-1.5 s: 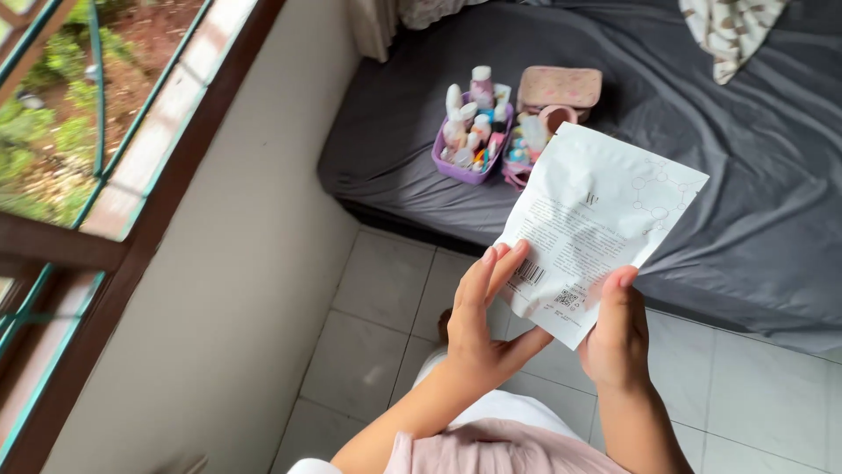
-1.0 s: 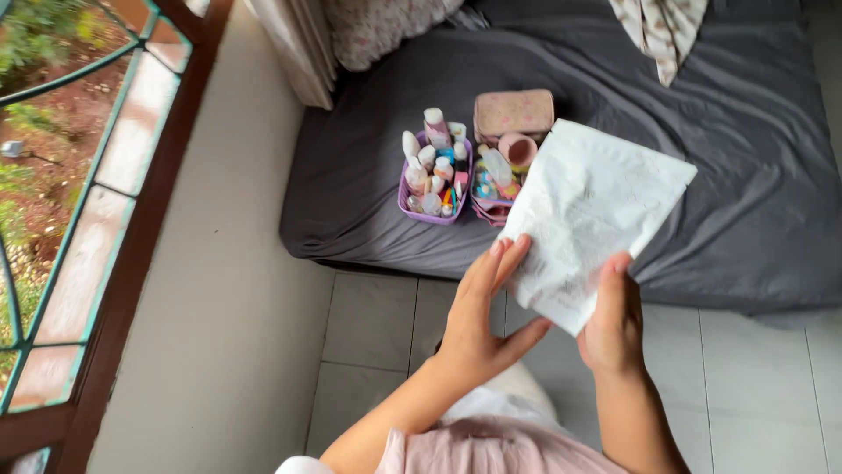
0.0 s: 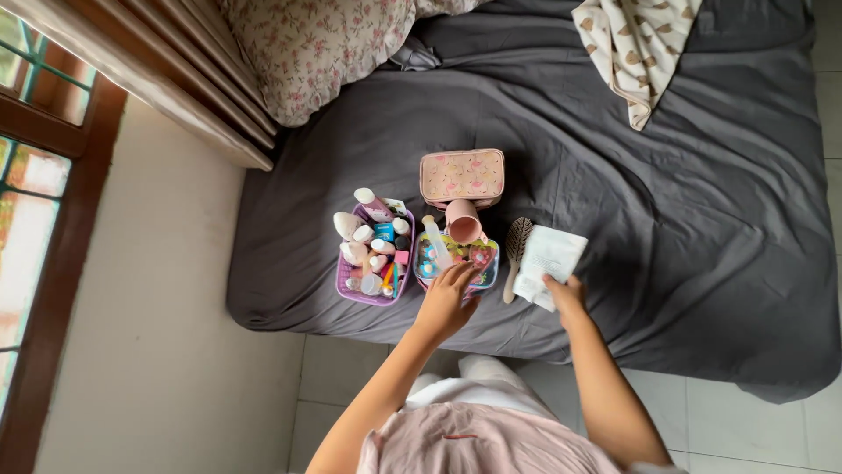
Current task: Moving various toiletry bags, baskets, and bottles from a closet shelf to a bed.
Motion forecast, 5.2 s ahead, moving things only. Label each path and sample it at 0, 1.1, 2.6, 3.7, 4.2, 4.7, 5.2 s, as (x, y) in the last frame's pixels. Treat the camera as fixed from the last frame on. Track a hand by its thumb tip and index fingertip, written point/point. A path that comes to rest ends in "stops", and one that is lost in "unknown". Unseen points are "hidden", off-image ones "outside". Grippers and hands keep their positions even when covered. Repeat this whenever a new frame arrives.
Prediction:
white sheet mask packet: (547, 266) (475, 345) hidden hidden hidden hidden hidden
left hand: (475, 303)/(476, 270) (337, 428)/(300, 406) outside outside outside outside outside
right hand: (542, 277)/(546, 273) (379, 334)/(371, 308) outside outside outside outside outside

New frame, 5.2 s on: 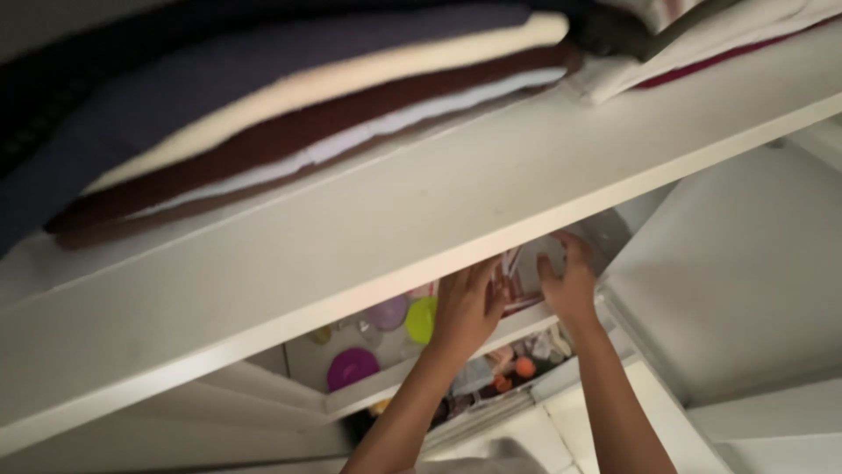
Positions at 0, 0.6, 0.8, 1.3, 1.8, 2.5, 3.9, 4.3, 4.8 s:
left hand: (502, 291)/(496, 252) (515, 227)/(503, 201) (517, 226)/(506, 202) (515, 239)/(505, 223) (512, 264)/(497, 239) (508, 260)/(495, 246) outside outside unknown
right hand: (541, 257)/(556, 232) (534, 220)/(541, 205) (535, 220)/(546, 206) (533, 220)/(544, 204) (518, 207)/(528, 191) (543, 198)/(534, 193) outside unknown

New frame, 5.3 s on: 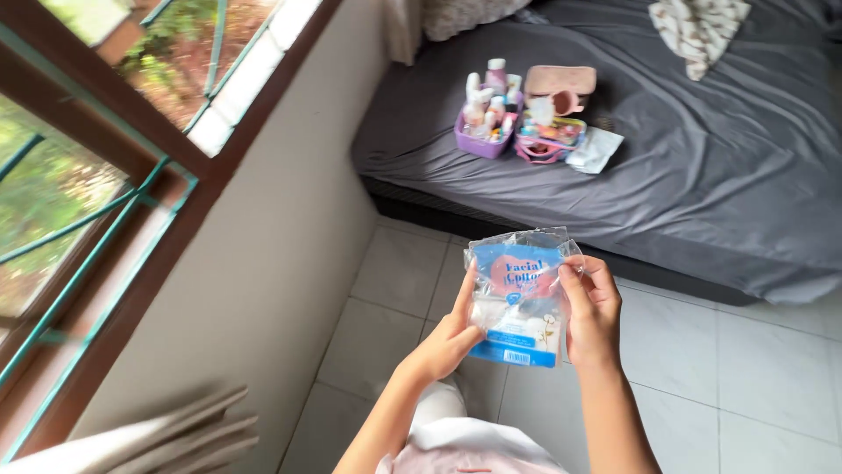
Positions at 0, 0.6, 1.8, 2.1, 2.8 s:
blue and clear facial cotton pack: (518, 299) (552, 174) (612, 95) (600, 93) (600, 93)
left hand: (477, 336)/(468, 262) (493, 176)/(489, 139) (612, 63)/(615, 35) (591, 55)/(588, 31) (492, 50)/(484, 17)
right hand: (565, 273)/(566, 265) (565, 153)/(569, 151) (621, 82)/(628, 78) (612, 84)/(616, 79) (511, 41)/(510, 34)

